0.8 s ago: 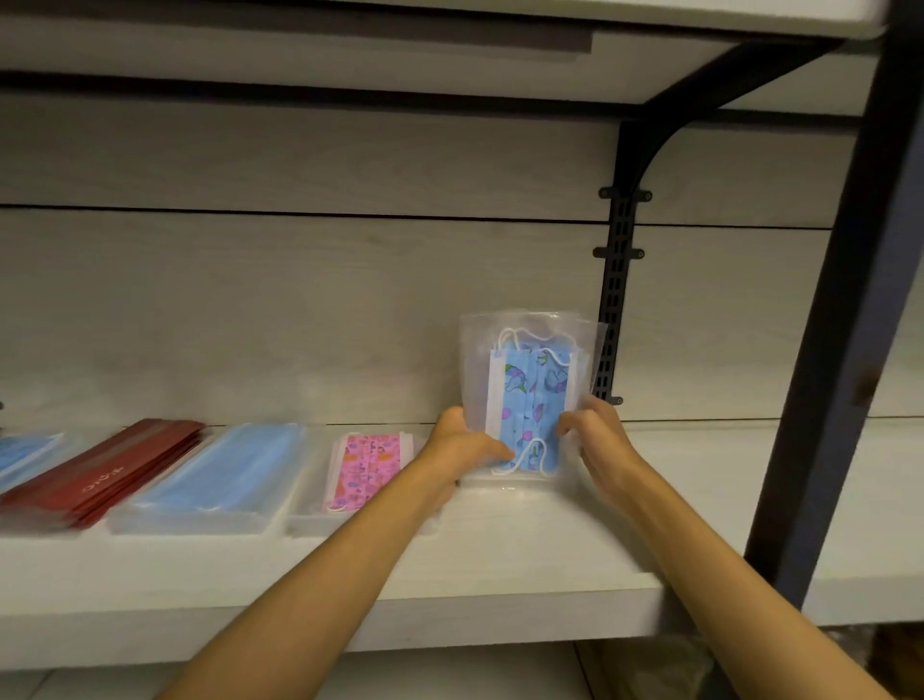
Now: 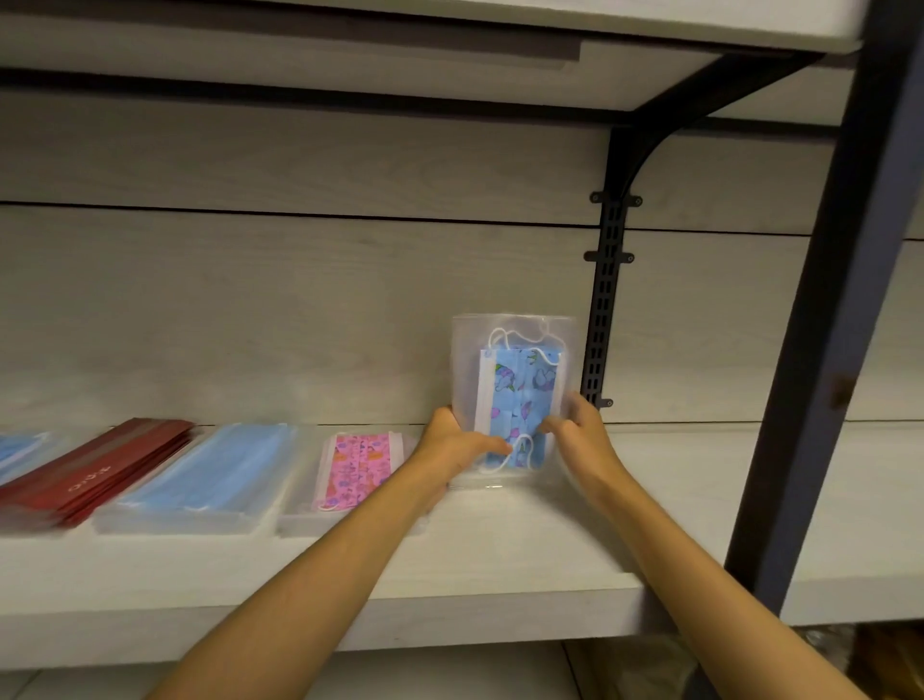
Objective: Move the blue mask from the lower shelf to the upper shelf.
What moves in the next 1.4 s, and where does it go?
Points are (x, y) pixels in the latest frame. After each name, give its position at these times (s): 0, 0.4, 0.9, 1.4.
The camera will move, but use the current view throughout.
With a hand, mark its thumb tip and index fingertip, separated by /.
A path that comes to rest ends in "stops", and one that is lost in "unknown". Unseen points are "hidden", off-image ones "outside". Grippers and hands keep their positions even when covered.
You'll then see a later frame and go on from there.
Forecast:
stack of packaged blue patterned masks: (518, 401) (517, 402) (521, 461) (520, 467)
left hand: (512, 451)/(490, 419) (512, 453)/(490, 419) (500, 465)/(467, 426) (502, 471)/(501, 461)
right hand: (540, 430)/(534, 404) (542, 429)/(547, 419) (551, 462)/(559, 462) (550, 463)/(529, 452)

